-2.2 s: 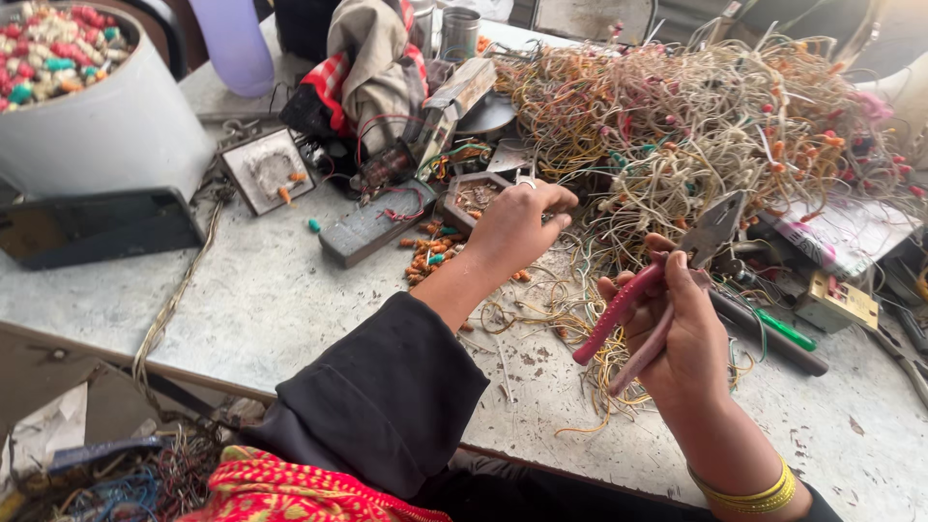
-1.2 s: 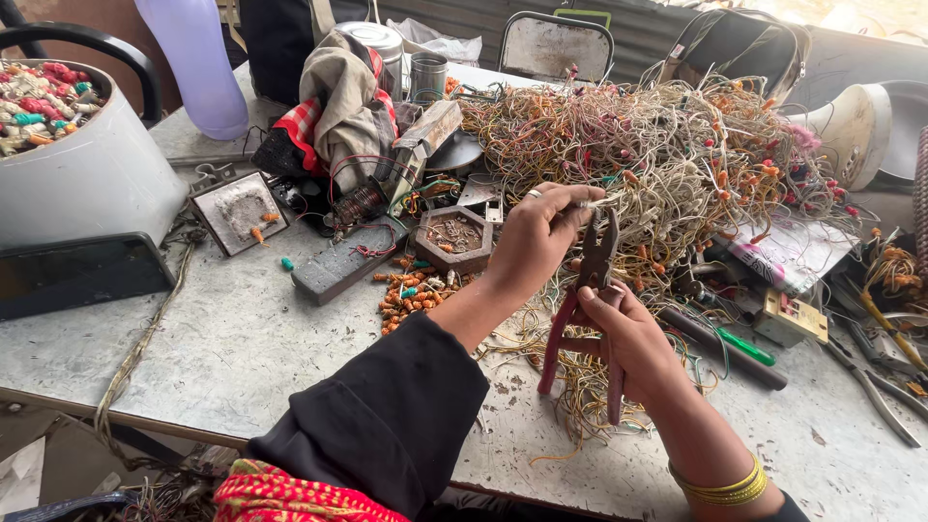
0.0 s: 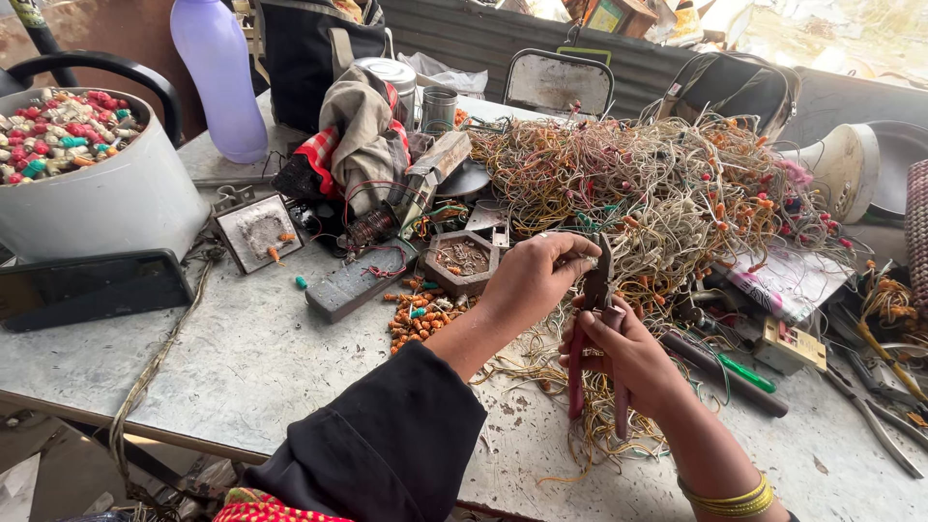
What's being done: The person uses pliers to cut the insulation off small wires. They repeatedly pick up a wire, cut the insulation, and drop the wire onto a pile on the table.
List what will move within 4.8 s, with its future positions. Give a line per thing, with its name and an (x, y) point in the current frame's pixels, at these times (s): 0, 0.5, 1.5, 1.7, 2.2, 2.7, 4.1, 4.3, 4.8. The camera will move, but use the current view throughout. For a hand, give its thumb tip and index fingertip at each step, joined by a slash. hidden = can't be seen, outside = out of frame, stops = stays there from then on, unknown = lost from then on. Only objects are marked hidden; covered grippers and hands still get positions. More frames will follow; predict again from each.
red-handled pliers: (597, 316) (608, 316) (579, 332) (579, 335) (585, 333) (592, 330) (706, 293) (663, 300) (661, 302)
left hand: (592, 262)/(595, 252) (584, 264)/(583, 256) (583, 245)/(584, 233) (584, 252)/(586, 242) (593, 274)/(592, 265) (600, 282)/(594, 269) (469, 268)/(465, 262) (492, 267)/(483, 262) (600, 291)/(600, 268)
right hand: (590, 312)/(576, 304) (588, 313)/(589, 308) (579, 330)/(559, 308) (582, 329)/(567, 318) (589, 325)/(571, 308) (585, 324)/(581, 318) (717, 277)/(699, 261) (659, 283)/(650, 271) (649, 297)/(642, 273)

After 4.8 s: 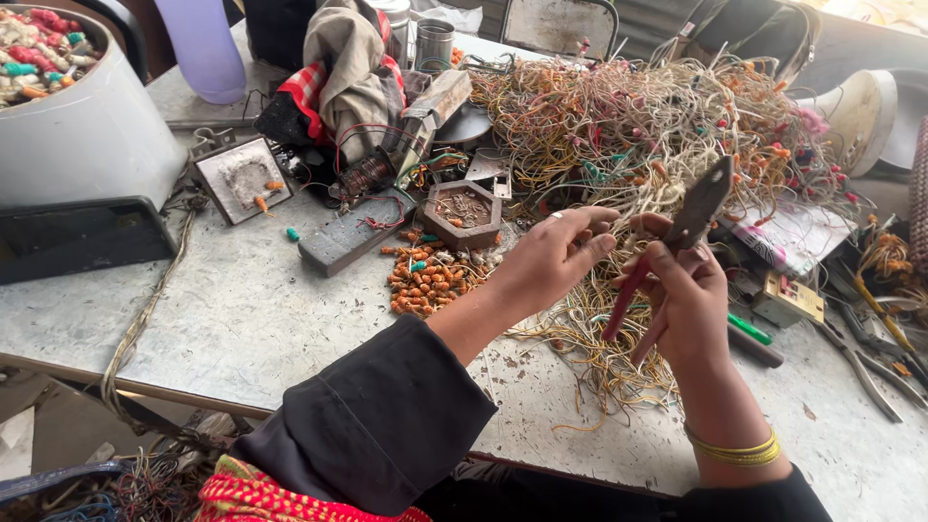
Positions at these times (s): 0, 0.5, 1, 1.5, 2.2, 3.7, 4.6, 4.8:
red-handled pliers: (670, 255) (606, 273) (604, 269) (712, 264) (643, 263) (596, 284) (584, 303) (592, 302)
white wire with small end cap: hidden hidden (583, 226) (558, 221) (603, 225) (592, 212) (578, 243) (574, 234)
left hand: (607, 245)/(606, 220) (578, 224)/(591, 228) (574, 228)/(575, 223) (547, 233)/(539, 232) (589, 240)/(596, 217) (586, 222)/(589, 207) (576, 248)/(580, 235) (566, 235)/(566, 224)
right hand: (658, 250)/(651, 225) (586, 283)/(584, 261) (585, 278)/(581, 248) (737, 238)/(710, 235) (629, 263)/(608, 233) (579, 287)/(587, 263) (573, 292)/(568, 271) (580, 286)/(568, 269)

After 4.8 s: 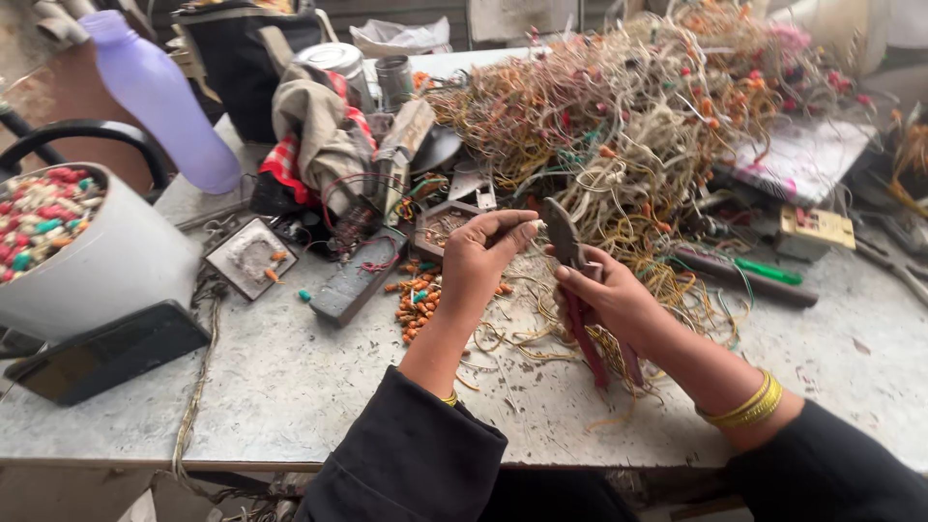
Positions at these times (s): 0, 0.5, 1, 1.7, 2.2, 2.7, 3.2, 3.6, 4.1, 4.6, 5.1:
red-handled pliers: (581, 283) (578, 282) (571, 289) (557, 294) (565, 290) (654, 261) (666, 266) (677, 266) (618, 301) (609, 317) (609, 322)
white wire with small end cap: (539, 225) (501, 195) (551, 225) (530, 243) (526, 257) hidden hidden hidden hidden hidden hidden
left hand: (531, 229)/(530, 217) (496, 201)/(494, 178) (544, 236)/(545, 215) (523, 256)/(515, 241) (524, 267)/(517, 254) (452, 240)/(444, 233) (501, 256)/(503, 239) (579, 273)/(598, 265) (563, 238)/(562, 214) (562, 246)/(567, 207) (541, 224)/(537, 210)
right hand: (562, 272)/(553, 256) (564, 281)/(555, 263) (559, 284)/(542, 262) (548, 318)/(536, 262) (548, 313)/(554, 315) (649, 266)/(634, 253) (678, 254)/(649, 254) (689, 248)/(659, 248) (624, 291)/(601, 289) (618, 311)/(598, 298) (615, 318)/(597, 298)

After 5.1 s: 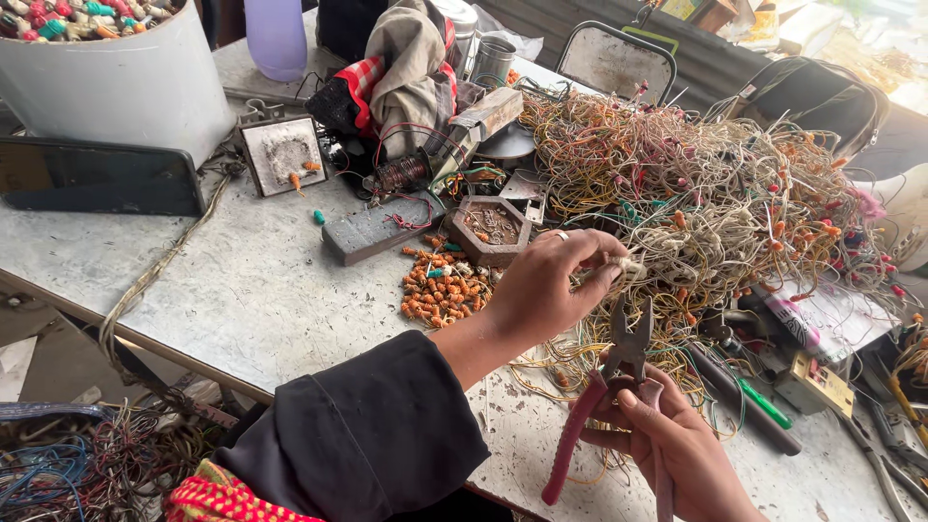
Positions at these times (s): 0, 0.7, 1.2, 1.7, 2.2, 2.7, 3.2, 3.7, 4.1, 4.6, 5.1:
red-handled pliers: (621, 394) (627, 392) (649, 385) (651, 393) (651, 396) (653, 401) (642, 398) (635, 402) (634, 410) (644, 410) (662, 415)
white wire with small end cap: (626, 265) (639, 320) (658, 321) (668, 326) (668, 329) (673, 336) (657, 322) (643, 280) (673, 329) (680, 348) (683, 350)
left hand: (618, 273)/(620, 258) (632, 323)/(647, 316) (644, 336)/(667, 317) (649, 340)/(670, 327) (643, 344)/(669, 331) (659, 351)/(675, 334) (649, 331)/(653, 314) (630, 289)/(638, 270) (660, 346)/(671, 327) (665, 365)/(680, 347) (671, 365)/(681, 343)
right hand: (632, 394)/(616, 366) (646, 385)/(620, 355) (652, 406)/(634, 358) (653, 404)/(607, 367) (663, 395)/(609, 361) (634, 400)/(610, 403) (643, 384)/(602, 375) (636, 403)/(588, 377) (635, 412)/(593, 381) (641, 413)/(604, 382) (647, 406)/(612, 405)

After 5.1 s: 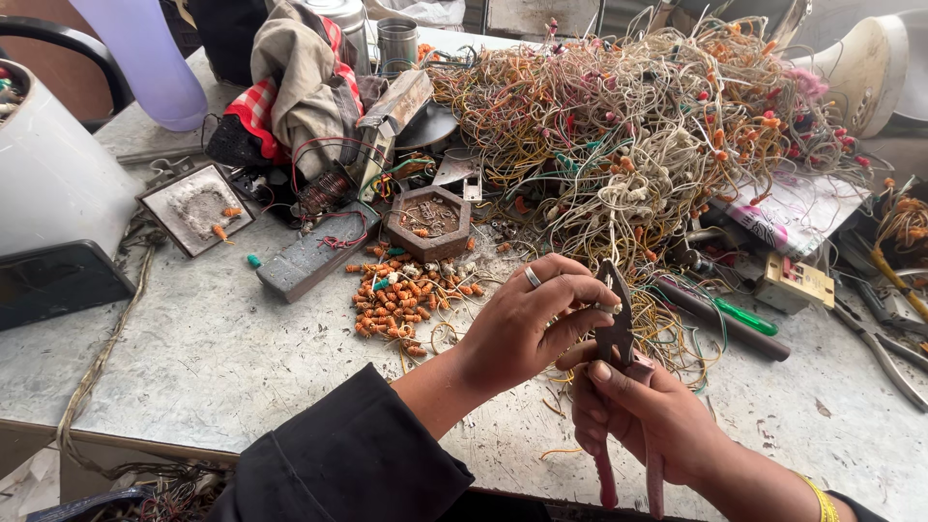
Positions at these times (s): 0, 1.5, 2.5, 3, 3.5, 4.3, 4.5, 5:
red-handled pliers: (621, 370) (718, 272) (577, 371) (561, 370) (560, 342) (555, 306) (549, 316) (504, 362)
white wire with small end cap: hidden hidden (544, 253) (530, 257) (529, 249) (504, 243) (487, 216) (460, 203)
left hand: (606, 322)/(609, 298) (508, 254)/(510, 234) (536, 255)/(543, 235) (520, 273)/(539, 225) (504, 289)/(527, 244) (491, 251)/(487, 246) (475, 233)/(472, 227) (459, 212)/(480, 194)
right hand: (603, 365)/(572, 372) (735, 231)/(691, 231) (567, 358)/(530, 345) (562, 364)/(522, 340) (545, 332)/(533, 327) (529, 298)/(510, 278) (534, 304)/(512, 284) (497, 355)/(470, 328)

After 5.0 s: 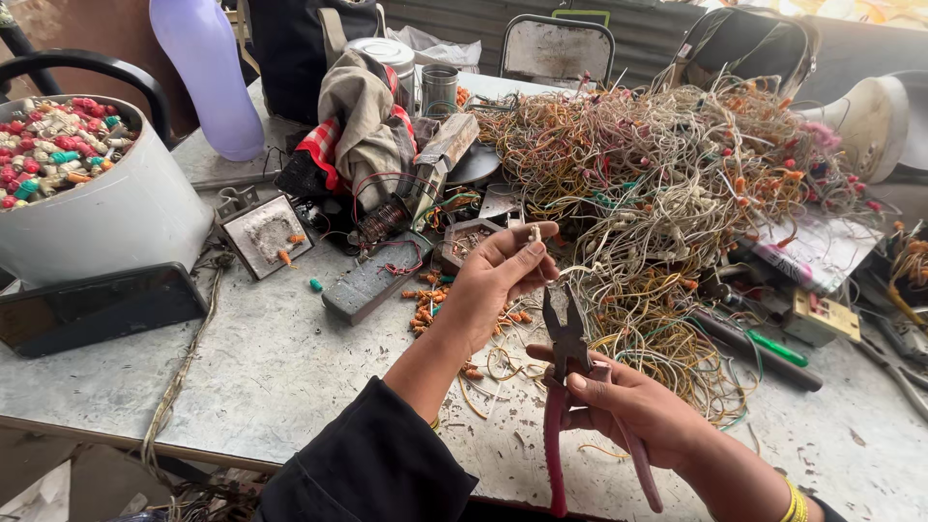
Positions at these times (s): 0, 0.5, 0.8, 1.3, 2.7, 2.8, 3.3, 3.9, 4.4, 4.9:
red-handled pliers: (577, 383) (584, 377) (595, 365) (593, 365) (600, 377) (596, 375) (588, 392) (563, 424) (577, 380) (591, 362)
white wire with small end cap: (568, 271) (574, 271) (599, 296) (599, 301) (600, 309) (599, 307) hidden hidden hidden hidden
white wire with small end cap: hidden hidden hidden hidden hidden hidden hidden (593, 273) (579, 266) (595, 313)
left hand: (535, 243)/(551, 226) (575, 287)/(577, 257) (590, 309)/(604, 281) (592, 315)/(595, 300) (596, 320)/(600, 300) (597, 317)/(599, 299) (488, 281)/(482, 272) (581, 285)/(577, 278) (544, 269)/(558, 274) (574, 315)/(581, 326)
right hand: (575, 375)/(538, 351) (580, 370)/(540, 343) (589, 359)/(559, 333) (589, 363)/(563, 335) (581, 363)/(561, 373) (584, 365)/(557, 353) (571, 380)/(531, 354) (563, 424)/(507, 399) (577, 368)/(534, 347) (592, 353)/(557, 334)

